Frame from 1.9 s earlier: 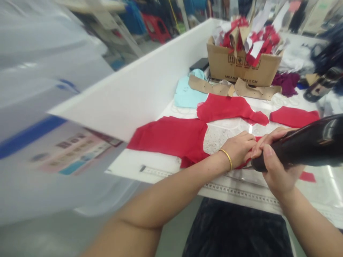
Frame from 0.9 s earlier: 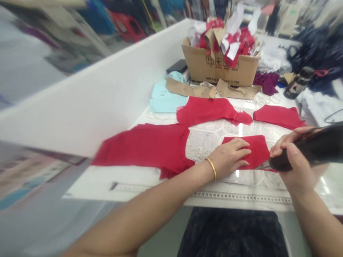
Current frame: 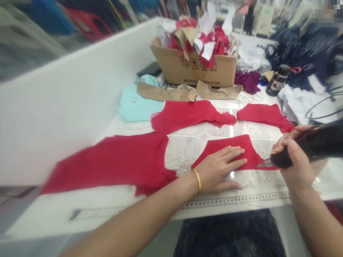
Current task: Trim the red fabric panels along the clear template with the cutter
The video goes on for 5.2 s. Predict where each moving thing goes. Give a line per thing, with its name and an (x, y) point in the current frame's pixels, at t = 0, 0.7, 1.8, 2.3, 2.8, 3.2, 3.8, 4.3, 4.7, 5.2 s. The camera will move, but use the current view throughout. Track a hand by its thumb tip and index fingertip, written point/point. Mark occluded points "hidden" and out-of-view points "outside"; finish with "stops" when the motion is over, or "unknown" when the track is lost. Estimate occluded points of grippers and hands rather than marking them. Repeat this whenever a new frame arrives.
black electric cutter: (311, 145) (316, 145) (337, 151) (340, 144) outside stops
red fabric panel: (236, 151) (236, 151) (236, 151) (231, 156) (225, 157) (196, 149) (122, 163) (122, 156) stops
left hand: (242, 188)/(246, 162) (241, 188)/(246, 164) (231, 156)/(235, 152) (206, 158)/(196, 164) (193, 152)/(189, 156) (150, 120)/(147, 121) (90, 159)/(102, 153) (130, 151)/(135, 150) (220, 139)/(224, 139) (236, 125)/(240, 120)
right hand: (284, 139)/(296, 131) (285, 140)/(297, 132) (304, 142)/(314, 138) (304, 141)/(311, 134) (266, 165)/(267, 161) (240, 155)/(246, 155) (209, 164)/(216, 163) (259, 135)/(258, 126) (266, 127)/(265, 120) (265, 127)/(263, 126)

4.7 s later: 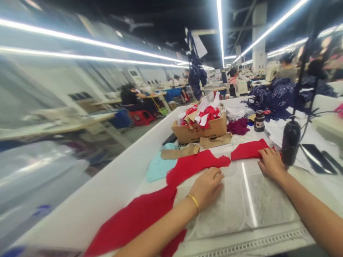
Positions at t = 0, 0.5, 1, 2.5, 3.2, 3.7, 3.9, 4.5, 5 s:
red fabric panel: (249, 150) (249, 150) (249, 150) (249, 150) (252, 150) (250, 157) (239, 192) (242, 203) (242, 203)
left hand: (218, 182)/(222, 180) (233, 164)/(236, 158) (230, 156)/(230, 159) (230, 159)/(231, 160) (237, 157)/(239, 161) (231, 159)/(226, 164) (219, 164)/(216, 169) (225, 205)/(230, 203) (221, 211)/(226, 207)
right hand: (260, 160)/(257, 153) (259, 159)/(258, 158) (257, 161)/(254, 159) (255, 165)/(251, 160) (255, 166)/(250, 160) unknown

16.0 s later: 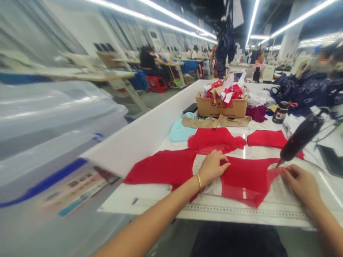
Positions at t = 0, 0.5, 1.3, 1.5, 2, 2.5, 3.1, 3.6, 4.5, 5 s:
black electric cutter: (301, 138) (301, 138) (295, 137) (299, 135) (307, 132) (308, 134) (307, 148) (309, 161) (314, 163) (309, 167)
sheer red fabric panel: (248, 184) (248, 175) (243, 166) stops
left hand: (227, 163)/(227, 166) (229, 158)/(227, 161) (263, 189)/(265, 169) (270, 190)/(270, 168) (265, 190)/(265, 169) (266, 190)/(267, 169) (258, 196)/(263, 175) (254, 201)/(261, 180) (256, 207)/(261, 187) (256, 207)/(261, 185)
right hand: (283, 169)/(285, 175) (282, 163)/(284, 166) (280, 146)/(290, 138) (284, 139)/(289, 137) (290, 132)/(294, 131) (289, 133)/(294, 133) (281, 148)/(287, 144) (275, 161)/(280, 157) (281, 159)/(288, 153) (275, 162)/(282, 157)

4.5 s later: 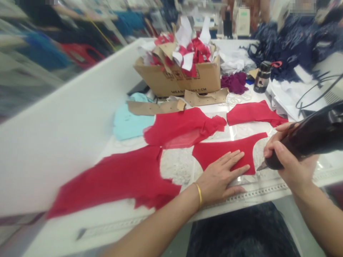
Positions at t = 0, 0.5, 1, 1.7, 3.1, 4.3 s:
black electric cutter: (308, 138) (302, 145) (279, 147) (226, 143) (268, 152) hidden
sheer red fabric panel: (225, 153) (225, 153) (222, 158) (181, 162) (181, 162) (213, 175)
left hand: (245, 191)/(248, 167) (245, 190)/(248, 166) (193, 168)/(213, 159) (197, 169)/(211, 164) (194, 168)/(210, 162) (231, 184)/(227, 173)
right hand: (269, 141)/(277, 131) (261, 147)/(270, 138) (248, 147)/(257, 137) (193, 154)/(201, 143) (244, 147)/(255, 137) unknown

